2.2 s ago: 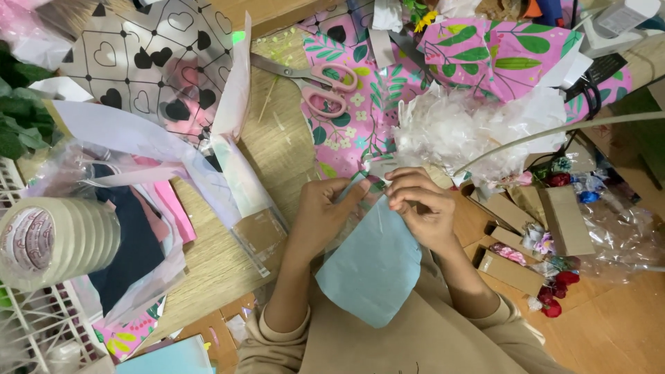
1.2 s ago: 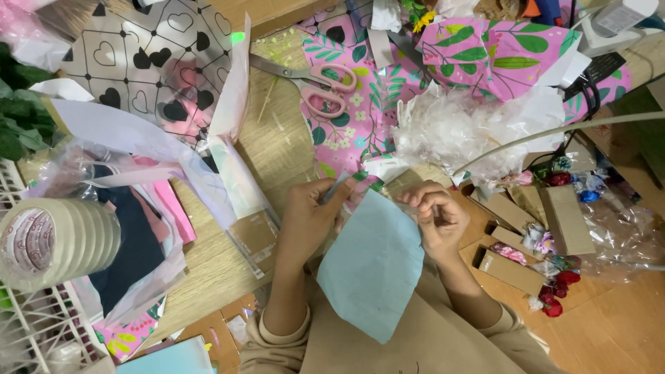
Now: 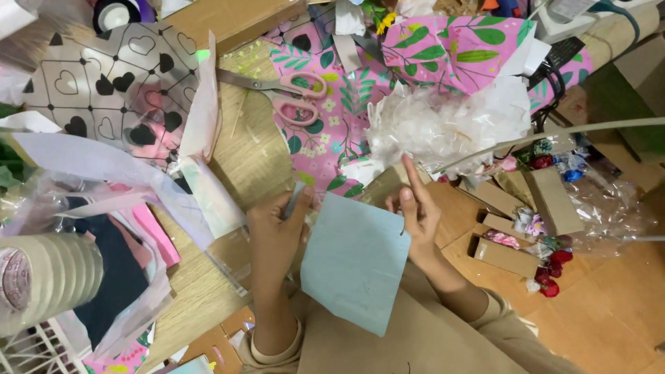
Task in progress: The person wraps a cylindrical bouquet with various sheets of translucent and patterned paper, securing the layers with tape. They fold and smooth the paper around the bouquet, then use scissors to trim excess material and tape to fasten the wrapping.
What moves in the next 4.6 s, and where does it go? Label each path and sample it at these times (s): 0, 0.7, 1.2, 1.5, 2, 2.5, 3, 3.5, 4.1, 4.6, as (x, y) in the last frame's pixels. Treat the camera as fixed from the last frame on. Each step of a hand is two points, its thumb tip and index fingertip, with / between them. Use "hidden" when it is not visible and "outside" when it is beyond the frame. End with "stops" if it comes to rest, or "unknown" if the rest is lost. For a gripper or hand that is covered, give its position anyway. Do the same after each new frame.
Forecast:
light blue wrapping sheet: (353, 258) (359, 262) (349, 272) (340, 232) (296, 202) (290, 205) (288, 205) (223, 224) (88, 216) (98, 266)
stack of clear tape rolls: (44, 278) (44, 278) (44, 278) (44, 278) (44, 278) (44, 278) (44, 278) (44, 278) (26, 282) (32, 265)
left hand: (308, 187)/(316, 212) (315, 195)/(320, 219) (314, 216)/(313, 239) (286, 266)/(275, 238) (259, 255)/(220, 216) (245, 257)/(211, 227) (245, 254)/(212, 223) (185, 277)/(146, 261) (51, 307)/outside (55, 300)/(28, 288)
right hand: (409, 189)/(410, 158) (394, 181)/(445, 151) (365, 242)/(335, 204) (365, 191)/(362, 173) (326, 164)/(321, 151) (331, 165)/(324, 153) (325, 169)/(318, 154) (245, 215)/(221, 181) (75, 243)/(38, 187) (102, 264)/(65, 233)

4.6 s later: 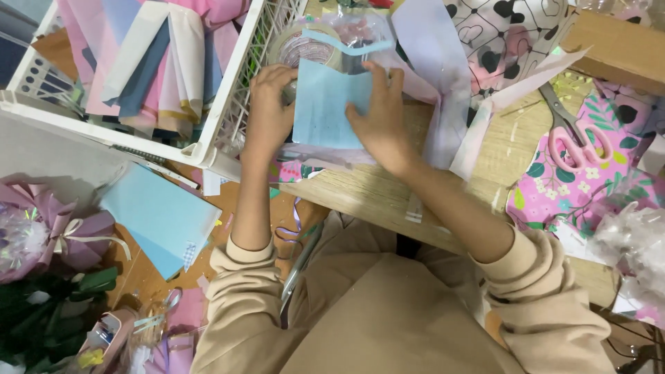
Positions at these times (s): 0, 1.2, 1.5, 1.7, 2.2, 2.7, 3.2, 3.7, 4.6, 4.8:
light blue wrapping sheet: (332, 102) (318, 120) (321, 126) (320, 124) (333, 120) stops
stack of clear tape rolls: (308, 60) (304, 47) (307, 70) (302, 62) (310, 80) stops
paper-wrapped flower bouquet: (473, 83) (473, 83) (473, 83) (473, 83) (473, 83) (473, 83) (509, 111) (526, 124) (500, 121) (497, 121)
translucent pink wrapping sheet: (424, 91) (424, 91) (424, 91) (424, 91) (424, 91) (424, 91) (463, 110) (482, 121) (454, 122) (453, 124)
left hand: (304, 94)/(306, 72) (286, 71)/(294, 60) (289, 89)/(295, 77) (284, 86)/(291, 72) (308, 105)/(307, 93) (435, 145)/(427, 122) (483, 191)/(467, 138) (477, 198)/(479, 161) (443, 201)/(456, 193) (434, 195)/(448, 191)
right hand: (351, 106)/(362, 66) (318, 120)/(322, 94) (325, 124)/(326, 96) (319, 124)/(337, 84) (339, 122)/(351, 86) (486, 120)/(555, 112) (496, 170)/(518, 148) (506, 179)/(527, 153) (480, 168)/(511, 148) (477, 168)/(515, 147)

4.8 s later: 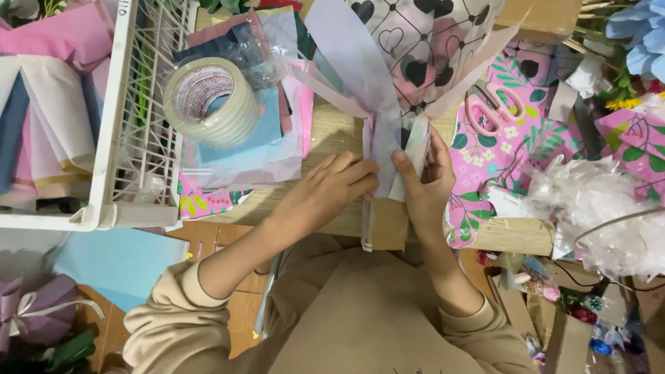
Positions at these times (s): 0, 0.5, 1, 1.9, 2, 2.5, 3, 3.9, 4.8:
paper-wrapped flower bouquet: (403, 102) (412, 101) (417, 102) (420, 101) (421, 102) (422, 102) (420, 102) (418, 107) (437, 107)
translucent pink wrapping sheet: (364, 114) (371, 114) (375, 114) (386, 112) (386, 112) (390, 110) (386, 113) (379, 120) (422, 108)
left hand: (362, 190)/(373, 183) (373, 180)/(379, 181) (380, 183)/(386, 180) (378, 183)/(388, 191) (376, 183)/(386, 190) (378, 187)/(393, 198) (380, 198)/(384, 197) (368, 210)/(368, 204) (424, 223)/(426, 206)
right hand: (396, 154)/(428, 124) (401, 149)/(436, 121) (403, 145)/(438, 117) (418, 140)/(437, 119) (421, 138)/(438, 118) (424, 140)/(437, 120) (429, 139)/(436, 121) (441, 169)/(462, 149) (436, 231)/(435, 225)

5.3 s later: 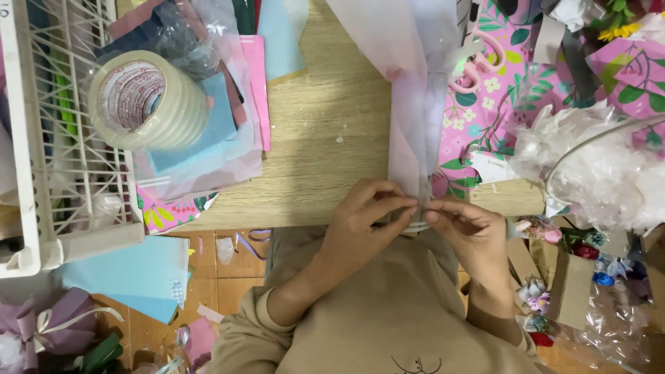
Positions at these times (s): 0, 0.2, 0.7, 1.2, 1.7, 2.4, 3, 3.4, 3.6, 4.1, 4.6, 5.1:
paper-wrapped flower bouquet: (418, 75) (418, 74) (417, 75) (414, 75) (415, 76) (415, 77) (416, 77) (416, 77) (421, 77) (430, 79) (437, 84) (437, 90)
translucent pink wrapping sheet: (402, 75) (402, 74) (401, 74) (397, 75) (399, 75) (398, 76) (400, 76) (399, 76) (404, 76) (409, 69) (408, 61) (413, 62)
left hand: (414, 206)/(413, 200) (414, 206)/(414, 199) (418, 208)/(410, 202) (419, 206)/(407, 200) (416, 203)/(411, 198) (414, 199)/(399, 203) (411, 195)/(406, 198) (411, 190)/(405, 194) (413, 178)/(407, 186) (405, 142)/(406, 145) (421, 158)/(422, 160) (438, 178)/(439, 172)
right hand: (423, 215)/(427, 204) (420, 217)/(428, 204) (416, 209)/(415, 206) (417, 211)/(413, 205) (417, 211)/(412, 206) (414, 212)/(411, 206) (417, 210)/(413, 202) (417, 207)/(415, 203) (418, 209)/(418, 203) (423, 207)/(422, 201) (437, 200)/(452, 178) (426, 189)/(429, 182)

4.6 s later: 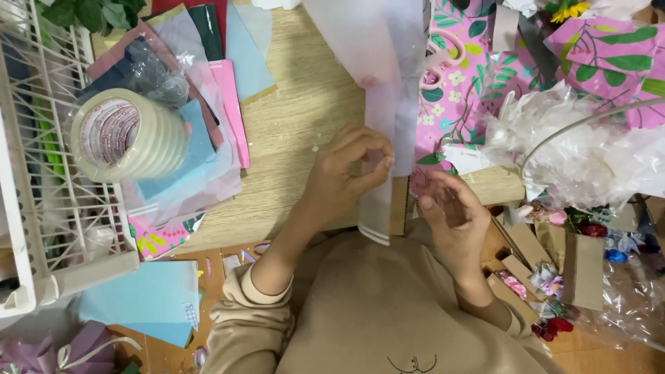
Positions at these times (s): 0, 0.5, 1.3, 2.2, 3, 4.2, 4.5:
paper-wrapped flower bouquet: (395, 83) (396, 89) (401, 89) (456, 83) (442, 89) (439, 68) (439, 68)
translucent pink wrapping sheet: (370, 64) (375, 64) (377, 60) (507, 65) (396, 94) (369, 97) (335, 145)
left hand: (392, 156)/(392, 157) (410, 174)/(410, 168) (418, 165)/(422, 161) (472, 177)/(482, 172) (328, 145)/(310, 122) (275, 148)/(241, 134) (319, 153)/(316, 129)
right hand: (418, 195)/(430, 172) (406, 185)/(409, 178) (431, 180)/(426, 182) (519, 152)/(499, 166) (416, 177)/(431, 153) (382, 92)/(397, 55) (352, 148)/(366, 113)

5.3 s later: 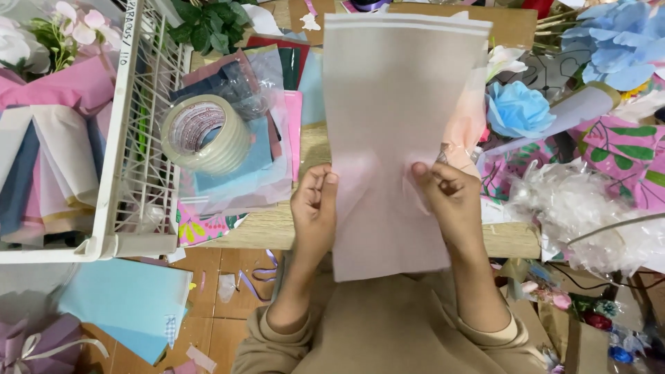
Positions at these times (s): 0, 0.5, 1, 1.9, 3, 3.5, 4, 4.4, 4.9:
stack of clear tape rolls: (206, 134) (206, 134) (206, 134) (206, 134) (206, 134) (206, 134) (206, 134) (206, 134) (217, 121)
translucent pink wrapping sheet: (395, 151) (378, 178) (402, 164) (377, 145) (375, 167) (329, 164) (265, 169) (195, 197) (186, 188)
left hand: (326, 179)/(335, 174) (318, 174)/(326, 169) (356, 191)/(340, 165) (320, 176)/(313, 164) (334, 185)/(326, 165) (286, 155)/(295, 158) (222, 194)/(210, 170) (162, 220)/(146, 200) (172, 212)/(140, 195)
right hand: (418, 166)/(414, 169) (427, 173)/(419, 175) (443, 145)/(428, 152) (412, 160)/(422, 203) (422, 142)/(416, 152) (367, 128)/(368, 135) (342, 112)/(345, 115) (243, 124)/(227, 106) (231, 132)/(223, 129)

